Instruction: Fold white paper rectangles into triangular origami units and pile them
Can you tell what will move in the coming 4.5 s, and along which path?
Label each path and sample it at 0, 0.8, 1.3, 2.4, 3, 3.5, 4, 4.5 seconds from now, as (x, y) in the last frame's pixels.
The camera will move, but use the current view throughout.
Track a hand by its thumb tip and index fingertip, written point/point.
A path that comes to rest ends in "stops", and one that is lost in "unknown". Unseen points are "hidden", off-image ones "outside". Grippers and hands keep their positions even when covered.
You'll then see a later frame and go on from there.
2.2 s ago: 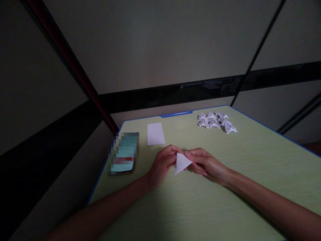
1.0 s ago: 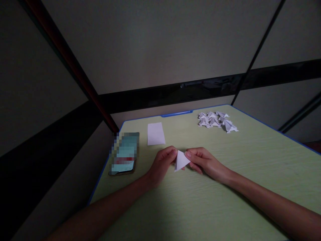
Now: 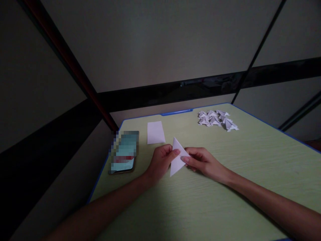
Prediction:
creased white origami paper: (178, 157) (181, 161) (184, 151) (183, 164) (185, 160) (174, 141) (178, 159) (188, 161)
left hand: (181, 151)/(178, 158) (185, 154)/(182, 159) (185, 156)/(181, 147) (191, 171)/(183, 162) (186, 158)/(181, 158) (159, 135)/(159, 138) (168, 141)/(168, 143) (182, 154)/(179, 146)
right hand: (182, 159)/(188, 166) (184, 169)/(188, 169) (184, 158)/(190, 163) (182, 178)/(194, 172) (190, 167)/(194, 163) (191, 144)/(200, 152) (192, 143)/(189, 143) (186, 151)/(185, 150)

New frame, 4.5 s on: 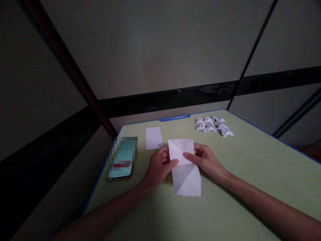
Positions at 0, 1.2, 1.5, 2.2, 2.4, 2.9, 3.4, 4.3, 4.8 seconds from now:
creased white origami paper: (185, 167) (180, 174) (183, 177) (183, 173) (183, 173) (180, 172) (181, 179) (175, 176) (177, 176)
left hand: (179, 160)/(176, 152) (179, 161)/(178, 160) (181, 164)/(178, 162) (178, 160)/(184, 157) (179, 160)/(180, 163) (177, 158)/(174, 156) (181, 162)/(178, 161) (178, 157)/(174, 157) (177, 159)/(176, 159)
right hand: (182, 157)/(182, 156) (181, 159)/(185, 161) (179, 164)/(182, 163) (180, 162)/(186, 162) (180, 165)/(185, 164) (195, 153)/(188, 153) (186, 159)/(186, 161) (185, 159)/(186, 164) (181, 159)/(184, 168)

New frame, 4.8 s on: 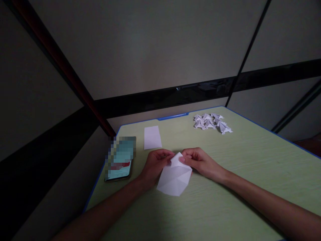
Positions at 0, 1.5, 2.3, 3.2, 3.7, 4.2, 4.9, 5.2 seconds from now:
creased white origami paper: (176, 175) (182, 173) (185, 176) (180, 158) (180, 145) (179, 154) (182, 159) (181, 157)
left hand: (175, 158)/(175, 158) (178, 158)/(174, 159) (177, 157)/(173, 165) (172, 153)/(168, 163) (177, 158)/(178, 165) (171, 153)/(173, 152) (176, 157)/(176, 161) (174, 156)/(176, 158)
right hand: (179, 158)/(182, 166) (179, 158)/(185, 160) (180, 158)/(189, 161) (183, 160)/(184, 145) (180, 155)/(183, 147) (176, 159)/(179, 164) (180, 155)/(179, 158) (183, 154)/(183, 154)

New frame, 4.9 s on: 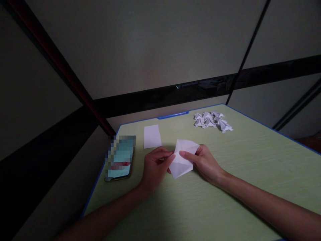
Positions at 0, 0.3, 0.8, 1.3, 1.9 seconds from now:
creased white origami paper: (182, 157) (181, 156) (180, 160) (183, 165) (182, 162)
right hand: (180, 153)/(179, 157) (182, 153)/(183, 153) (183, 154)/(179, 149) (178, 162)/(180, 158) (180, 161)/(179, 156)

